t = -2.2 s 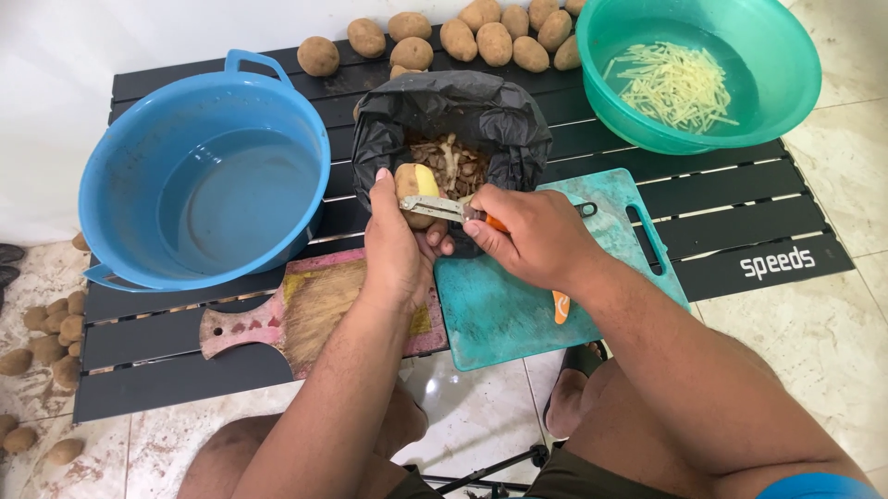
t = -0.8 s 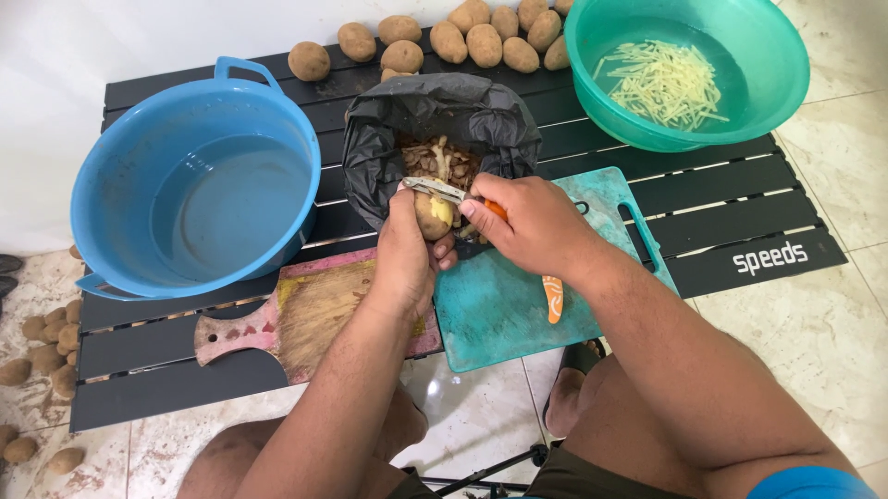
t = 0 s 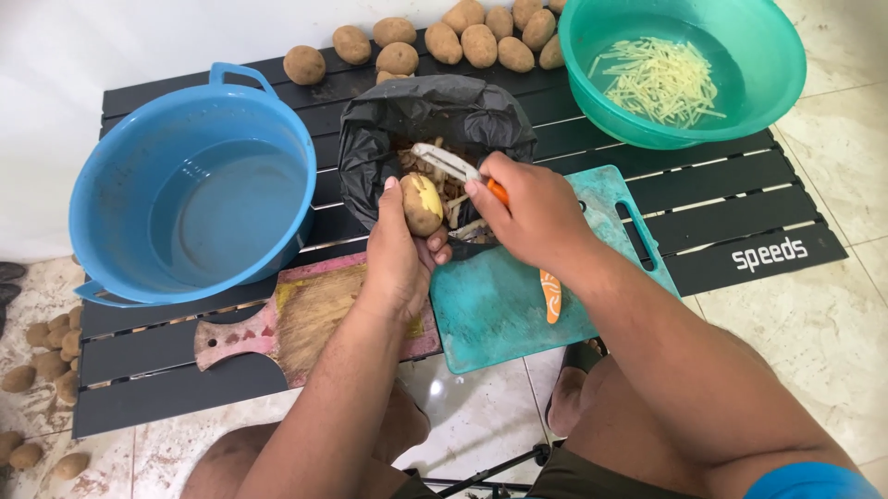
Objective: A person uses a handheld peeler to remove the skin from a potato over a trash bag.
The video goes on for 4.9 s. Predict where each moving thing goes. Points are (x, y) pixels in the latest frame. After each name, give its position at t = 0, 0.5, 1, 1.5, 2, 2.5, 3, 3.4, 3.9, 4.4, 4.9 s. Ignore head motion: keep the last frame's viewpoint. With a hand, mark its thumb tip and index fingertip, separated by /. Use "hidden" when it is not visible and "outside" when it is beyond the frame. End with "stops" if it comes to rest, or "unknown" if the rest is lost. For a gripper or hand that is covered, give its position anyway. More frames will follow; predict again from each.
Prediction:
potato: (420, 202) (410, 200) (418, 202) (433, 213) (424, 210) (417, 199) (411, 196) (402, 198) (409, 198) (428, 212) (431, 209)
orange-handled metal peeler: (465, 171) (452, 212) (455, 206) (459, 190) (459, 193) (470, 180) (477, 171) (453, 209) (451, 210) (459, 197) (465, 174)
left hand: (391, 182)/(434, 200) (379, 174)/(422, 197) (384, 178)/(425, 198) (397, 186)/(441, 207) (390, 181)/(429, 198) (388, 176)/(425, 187) (381, 173)/(416, 184) (369, 181)/(412, 178) (380, 182)/(417, 181) (399, 185)/(437, 210) (401, 190)/(440, 216)
right hand: (475, 180)/(482, 191) (465, 215)/(468, 221) (464, 209)/(473, 220) (464, 201)/(478, 210) (465, 203)/(478, 210) (477, 193)/(491, 195) (485, 186)/(499, 189) (465, 219)/(474, 217) (459, 220)/(472, 222) (468, 206)/(481, 217) (463, 179)/(475, 197)

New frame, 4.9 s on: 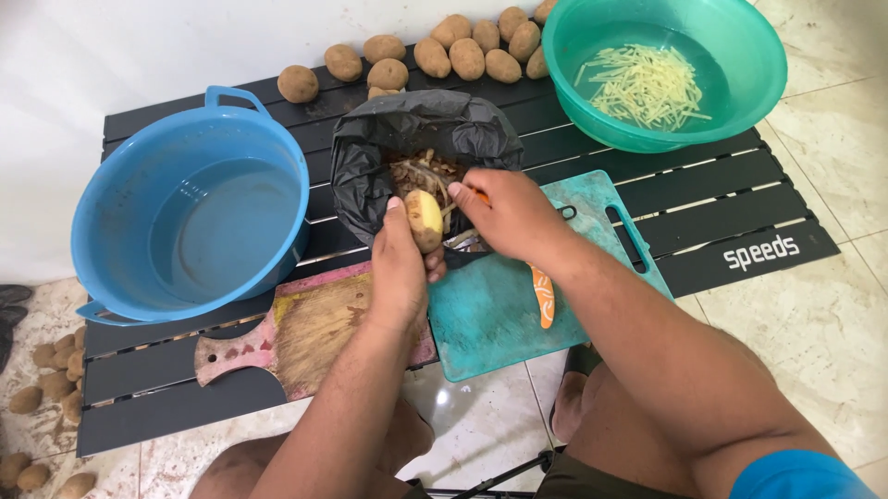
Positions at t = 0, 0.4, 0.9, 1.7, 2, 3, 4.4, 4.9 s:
potato: (423, 219) (408, 217) (400, 210) (431, 223) (417, 216) (414, 216) (410, 215) (415, 222)
orange-handled metal peeler: (455, 184) (438, 196) (438, 217) (453, 193) (449, 160) (446, 182) (443, 217) (443, 208)
left hand: (393, 202)/(432, 226) (377, 189)/(417, 214) (371, 193)/(411, 213) (400, 200)/(434, 223) (389, 196)/(425, 213) (386, 193)/(425, 177) (386, 197)/(414, 210) (388, 200)/(421, 216)
right hand: (453, 189)/(467, 206) (447, 210)/(459, 212) (448, 224)/(458, 228) (460, 203)/(473, 211) (461, 178)/(457, 159) (461, 200)/(455, 182) (458, 222)/(464, 223) (456, 218)/(468, 221)

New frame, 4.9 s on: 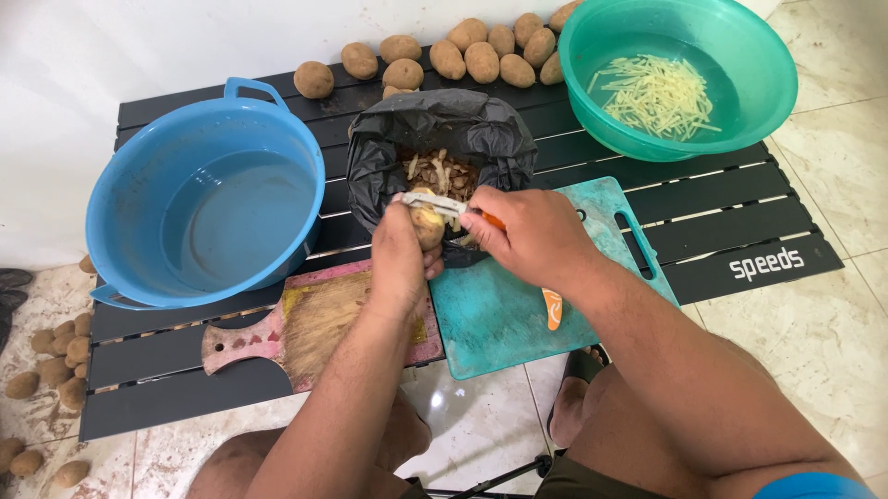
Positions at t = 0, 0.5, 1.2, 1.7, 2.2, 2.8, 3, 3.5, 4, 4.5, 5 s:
potato: (426, 219) (438, 217) (434, 216) (424, 215) (434, 223) (426, 222) (429, 221) (429, 220) (444, 219) (432, 222) (435, 218)
orange-handled metal peeler: (455, 207) (477, 174) (476, 183) (466, 208) (468, 201) (469, 206) (469, 207) (468, 208) (481, 182) (470, 206) (475, 180)
left hand: (401, 197)/(431, 214) (414, 194)/(442, 219) (409, 187)/(448, 202) (397, 191)/(434, 213) (409, 192)/(443, 225) (401, 197)/(430, 224) (403, 194)/(429, 222) (404, 195)/(436, 224) (418, 193)/(450, 225) (405, 194)/(437, 223) (411, 197)/(436, 220)
right hand: (468, 216)/(479, 221) (485, 186)/(487, 195) (481, 196)/(486, 186) (479, 214)/(475, 218) (479, 206)/(482, 210) (475, 214)/(484, 219) (479, 211)/(486, 219) (480, 213)/(484, 220) (484, 193)/(492, 199) (480, 212)/(487, 219) (476, 192)/(487, 200)

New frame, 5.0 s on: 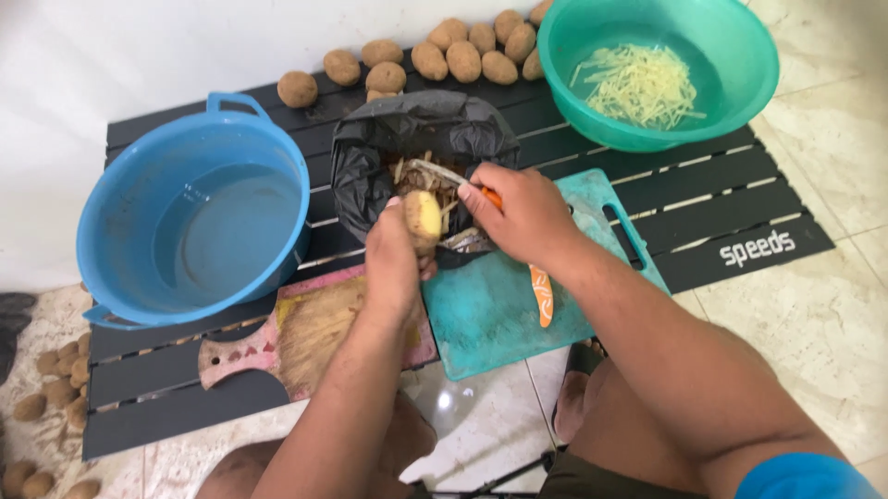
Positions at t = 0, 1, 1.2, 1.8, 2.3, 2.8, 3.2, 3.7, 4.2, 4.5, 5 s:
potato: (422, 220) (409, 214) (424, 221) (418, 218) (404, 217) (421, 225) (435, 225) (405, 213) stops
orange-handled metal peeler: (459, 180) (452, 213) (456, 206) (463, 169) (450, 216) (450, 207) (452, 192) (459, 191) (451, 216) stops
left hand: (396, 201)/(423, 222) (384, 198)/(415, 208) (396, 203)/(426, 217) (394, 200)/(418, 209) (381, 201)/(414, 209) (396, 208)/(420, 208) (410, 207)/(439, 224) (381, 197)/(415, 205) (374, 199)/(409, 199) (378, 198)/(416, 198) (381, 198)/(420, 199)
right hand: (461, 192)/(473, 199) (462, 218)/(472, 225) (465, 211)/(476, 219) (470, 180)/(480, 187) (459, 222)/(469, 224) (459, 213)/(470, 218) (456, 197)/(470, 208) (472, 211)/(480, 203) (460, 222)/(469, 224) stops

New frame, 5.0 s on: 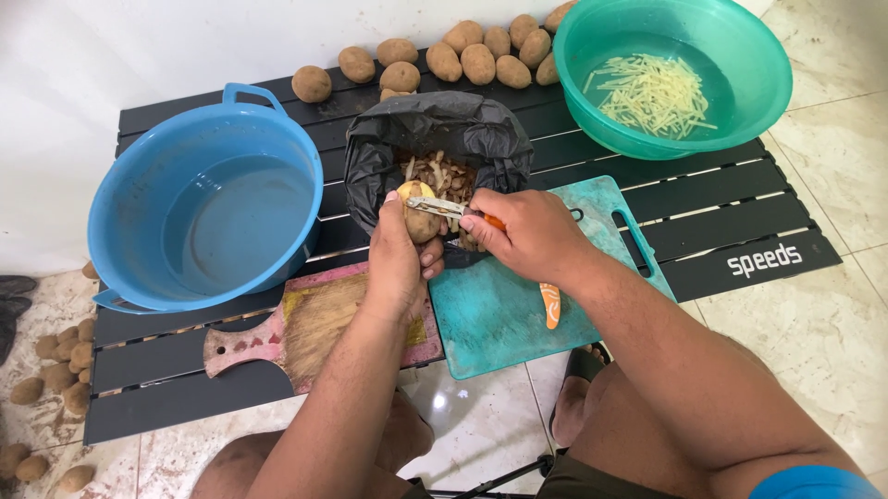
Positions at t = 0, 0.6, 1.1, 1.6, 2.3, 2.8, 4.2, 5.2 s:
potato: (418, 211) (445, 220) (418, 211) (419, 212) (420, 210) (416, 209) (407, 210) (367, 196)
orange-handled metal peeler: (461, 211) (466, 182) (459, 216) (457, 211) (458, 204) (471, 167) (474, 175) (458, 241)
left hand: (394, 194)/(431, 198) (421, 201)/(453, 211) (397, 203)/(427, 208) (396, 202)/(428, 209) (392, 196)/(420, 201) (386, 197)/(428, 204) (376, 199)/(424, 185) (328, 177)/(388, 178)
right hand: (467, 217)/(477, 224) (478, 188)/(492, 207) (466, 223)/(480, 226) (462, 214)/(478, 222) (466, 214)/(475, 221) (476, 182)/(484, 181) (491, 203)/(490, 181) (476, 269)/(477, 255)

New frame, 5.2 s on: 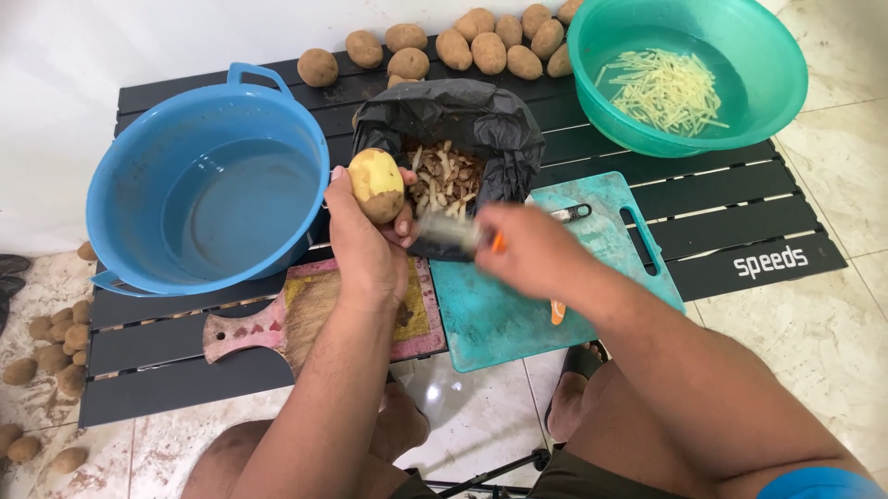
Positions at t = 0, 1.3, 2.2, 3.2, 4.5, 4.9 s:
potato: (376, 184) (412, 190) (425, 199) (426, 199) (439, 206) (430, 202)
orange-handled metal peeler: (465, 233) (476, 181) (465, 193) (471, 195) (477, 190) (480, 195)
left hand: (336, 163)/(398, 167) (440, 198)/(414, 150) (455, 199)/(426, 166) (444, 201)/(425, 165) (446, 221)/(430, 182) (446, 216)/(424, 179)
right hand: (483, 262)/(484, 249) (496, 196)/(492, 197) (478, 201)/(481, 223) (484, 207)/(488, 218) (484, 206)/(499, 215) (487, 208)/(496, 220)

